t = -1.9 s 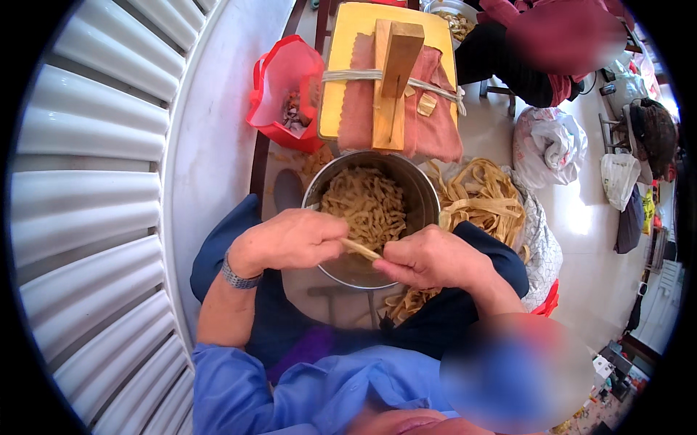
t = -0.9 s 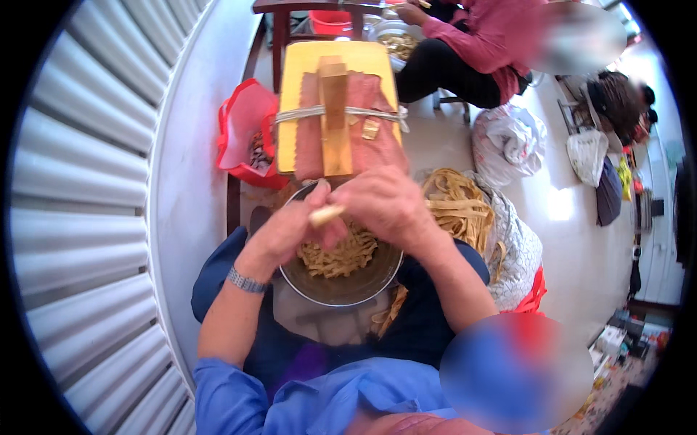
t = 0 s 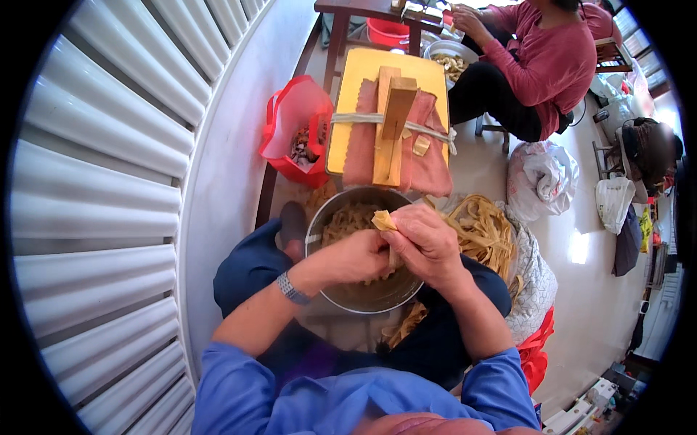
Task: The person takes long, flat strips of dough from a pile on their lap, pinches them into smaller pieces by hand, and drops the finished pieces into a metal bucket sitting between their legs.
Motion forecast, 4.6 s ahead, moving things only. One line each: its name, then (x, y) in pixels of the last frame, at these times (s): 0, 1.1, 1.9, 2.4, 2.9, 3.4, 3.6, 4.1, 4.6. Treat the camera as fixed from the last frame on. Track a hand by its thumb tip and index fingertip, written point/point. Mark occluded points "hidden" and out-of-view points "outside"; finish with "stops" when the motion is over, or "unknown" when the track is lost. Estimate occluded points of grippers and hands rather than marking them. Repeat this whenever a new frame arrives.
long flat tan dough strip: (384, 224) (376, 217) (370, 226) (379, 225) (373, 237) (393, 167) (398, 185) (382, 241) (394, 226)
left hand: (395, 256)/(400, 256) (366, 221)/(381, 195) (362, 209)/(359, 212) (372, 234)/(379, 219) (360, 237)/(355, 234) (370, 167)/(371, 161) (377, 185)/(365, 186) (401, 207)/(418, 219) (388, 238)/(398, 231)
right hand: (388, 234)/(387, 223) (385, 224)/(386, 206) (383, 222)/(380, 233) (386, 228)/(388, 220) (388, 250)/(401, 248) (419, 174)/(413, 165) (414, 191)/(411, 182) (370, 262)/(355, 254) (398, 209)/(400, 208)

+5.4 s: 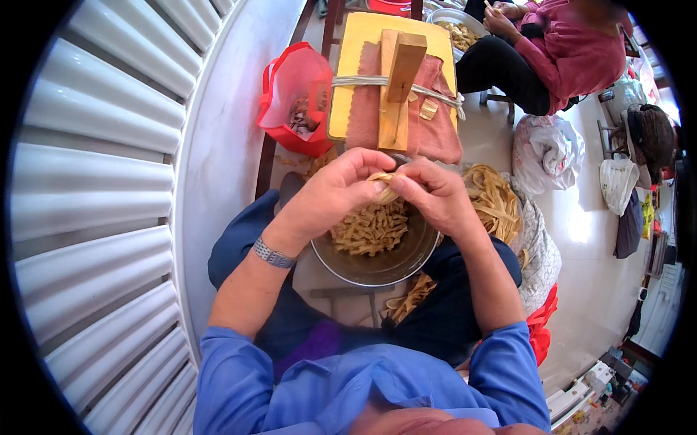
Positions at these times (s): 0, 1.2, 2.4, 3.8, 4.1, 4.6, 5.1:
long flat tan dough strip: (383, 185) (389, 184) (400, 125) (357, 215) (360, 225) (401, 184) (389, 179)
left hand: (381, 183)/(388, 168) (376, 191)/(388, 164) (380, 121)/(375, 119) (372, 151)/(398, 154) (373, 156)/(397, 160) (414, 203)/(420, 214) (404, 184)/(415, 188)
right hand: (392, 182)/(396, 178) (392, 187)/(392, 182) (424, 138)/(422, 129) (384, 213)/(360, 193) (381, 216)/(361, 198) (399, 208)/(395, 193) (426, 178)/(423, 157)

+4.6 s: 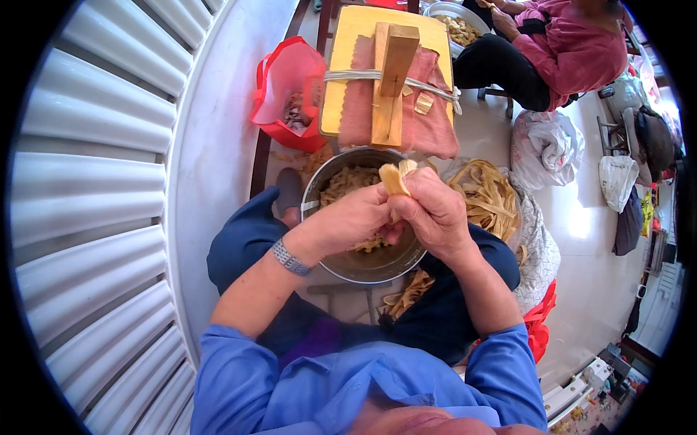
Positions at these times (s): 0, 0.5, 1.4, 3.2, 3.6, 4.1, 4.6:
long flat tan dough strip: (394, 181) (382, 176) (375, 197) (371, 179) (360, 170) (373, 193) (363, 257)
left hand: (408, 200)/(415, 211) (397, 181)/(409, 184) (377, 219)/(383, 209) (366, 186)/(368, 180) (328, 157)/(332, 159) (368, 199)/(380, 175) (356, 264)/(347, 261)
right hand: (392, 205)/(388, 190) (420, 174)/(417, 153) (376, 192)/(375, 191) (382, 179)/(380, 190) (390, 179)/(389, 186) (376, 191)/(378, 187) (373, 259)/(382, 257)

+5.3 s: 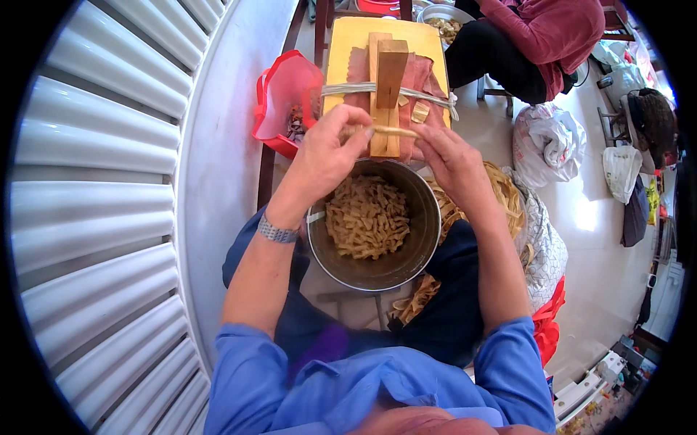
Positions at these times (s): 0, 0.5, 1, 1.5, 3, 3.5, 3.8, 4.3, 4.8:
long flat tan dough strip: (390, 132) (399, 138) (354, 230) (385, 208) (386, 193) (386, 181) (379, 175) (375, 182) (374, 190)
left hand: (366, 135)/(366, 125) (365, 154)/(361, 163) (376, 165)/(399, 170) (373, 169)/(401, 167) (374, 199)/(383, 193) (376, 189)/(372, 181) (378, 188)/(371, 180) (380, 200)/(364, 181) (361, 188)/(360, 187)
right hand: (420, 148)/(417, 134) (418, 154)/(412, 143) (376, 220)/(362, 194) (400, 222)/(374, 207) (381, 196)/(389, 197) (404, 177)/(393, 184) (390, 185)/(377, 190) (390, 188)/(380, 179) (385, 197)/(370, 196)

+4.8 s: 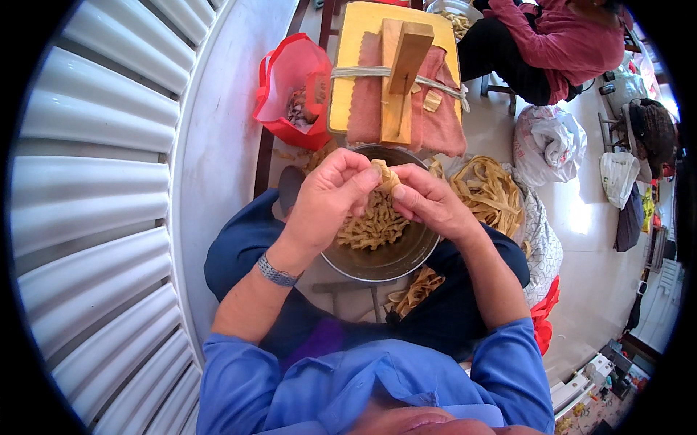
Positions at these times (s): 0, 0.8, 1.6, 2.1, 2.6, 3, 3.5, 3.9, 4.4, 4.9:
long flat tan dough strip: (386, 176) (379, 166) (375, 166) (406, 129) (410, 136) (361, 202) (397, 184) (364, 219) (402, 175) (392, 183)
left hand: (373, 173)/(371, 172) (369, 166)/(362, 184) (349, 148)/(351, 162) (383, 126)/(386, 123) (376, 130)/(372, 126) (398, 156)/(417, 166) (389, 144)/(413, 144) (383, 176)/(400, 169) (422, 217)/(424, 215) (394, 197)/(400, 191)
right hand: (397, 185)/(381, 182) (401, 184)/(398, 173) (405, 183)/(404, 172) (428, 139)/(426, 125) (426, 148)/(424, 140) (392, 202)/(383, 187) (404, 200)/(386, 180) (386, 212)/(373, 197) (407, 190)/(408, 188) (399, 180)/(399, 184)

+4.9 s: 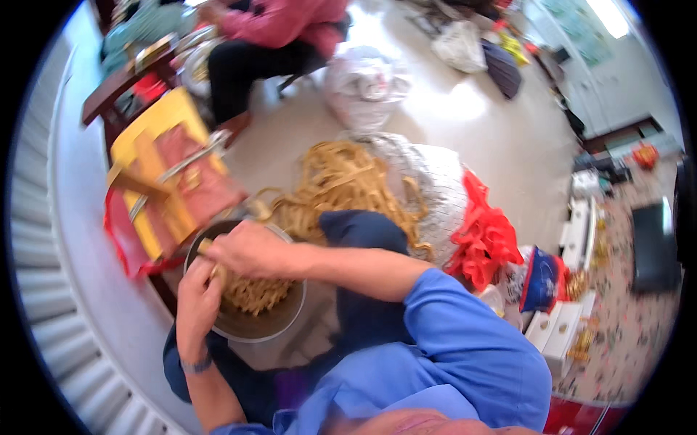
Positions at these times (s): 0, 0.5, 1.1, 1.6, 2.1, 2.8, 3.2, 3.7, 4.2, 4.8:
long flat tan dough strip: (215, 261) (224, 268) (211, 257) (212, 258) (201, 264) (220, 272) (236, 291) (221, 269) (262, 289) (299, 338)
left hand: (220, 272)/(224, 262) (209, 275)/(202, 244) (208, 268)/(217, 260) (203, 267)/(200, 258) (166, 273)/(165, 258) (223, 277)/(209, 270) (236, 304)/(229, 306) (272, 297)/(275, 283) (302, 337)/(282, 319) (310, 364)/(320, 351)
right hand: (217, 256)/(225, 254) (215, 249)/(220, 269) (211, 263)/(217, 256) (208, 239)/(218, 255) (207, 248)/(219, 253) (222, 271)/(225, 267) (240, 286)/(243, 278) (206, 257)/(205, 263) (262, 279)/(255, 286) (272, 282)/(268, 284)

